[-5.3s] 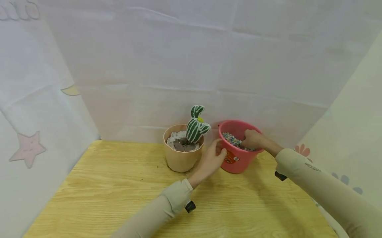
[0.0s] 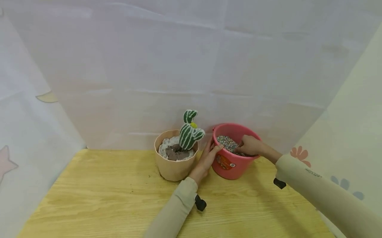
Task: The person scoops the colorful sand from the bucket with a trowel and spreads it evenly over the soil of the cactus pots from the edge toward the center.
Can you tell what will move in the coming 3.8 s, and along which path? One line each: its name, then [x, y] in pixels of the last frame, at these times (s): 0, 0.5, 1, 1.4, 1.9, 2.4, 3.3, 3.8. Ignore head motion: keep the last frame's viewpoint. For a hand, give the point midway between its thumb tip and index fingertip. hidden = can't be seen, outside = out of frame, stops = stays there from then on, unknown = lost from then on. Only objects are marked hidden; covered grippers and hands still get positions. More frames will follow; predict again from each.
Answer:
small light blue trowel: hidden [237, 148] [237, 146] [237, 143] [240, 141] [245, 143] stops
left hand: [213, 139] [213, 139] [213, 139] [214, 139] [214, 140] [215, 142] [212, 150] [207, 151]
right hand: [235, 153] [234, 152] [233, 148] [234, 146] [239, 144] [243, 145] stops

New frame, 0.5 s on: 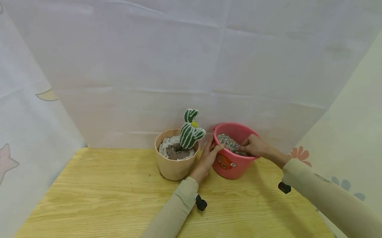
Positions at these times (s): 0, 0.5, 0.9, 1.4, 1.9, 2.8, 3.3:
small light blue trowel: [238, 148] [237, 146] [238, 143] [240, 141] [246, 143] stops
left hand: [214, 139] [214, 139] [215, 139] [215, 139] [216, 142] [213, 149] [208, 151]
right hand: [235, 152] [234, 148] [235, 145] [240, 144] [244, 145] stops

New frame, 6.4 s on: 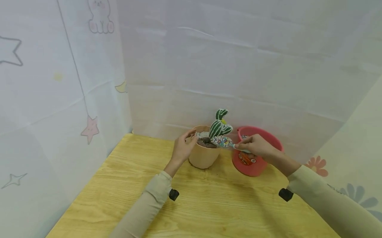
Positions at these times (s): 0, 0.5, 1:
small light blue trowel: [231, 145] [224, 143] [216, 138]
right hand: [231, 147] [224, 145] [216, 141]

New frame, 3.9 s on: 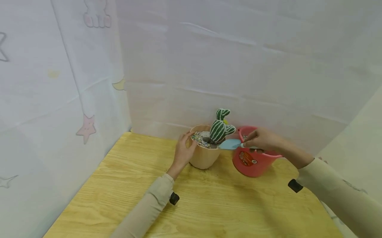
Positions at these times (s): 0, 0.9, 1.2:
small light blue trowel: [239, 145] [257, 140] [267, 139]
left hand: [191, 135] [202, 135] [211, 139]
right hand: [238, 147] [259, 141] [268, 141]

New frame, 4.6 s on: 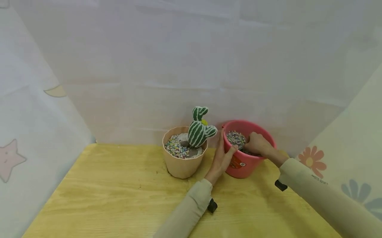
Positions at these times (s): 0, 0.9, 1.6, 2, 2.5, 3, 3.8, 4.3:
small light blue trowel: [243, 149] [246, 148] [248, 143] [250, 140] [255, 140] [256, 142] [257, 147] [254, 151]
left hand: [224, 136] [224, 137] [224, 136] [223, 137] [223, 140] [224, 145] [223, 151] [214, 153]
right hand: [244, 148] [243, 150] [246, 142] [247, 141] [253, 143] [253, 144] [254, 149] [251, 154]

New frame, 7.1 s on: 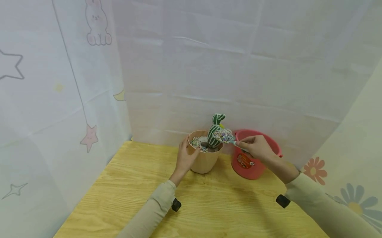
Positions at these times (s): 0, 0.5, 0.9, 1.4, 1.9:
small light blue trowel: [233, 141] [229, 142] [225, 142] [218, 144] [212, 144]
right hand: [231, 145] [228, 145] [224, 145] [216, 145] [211, 145]

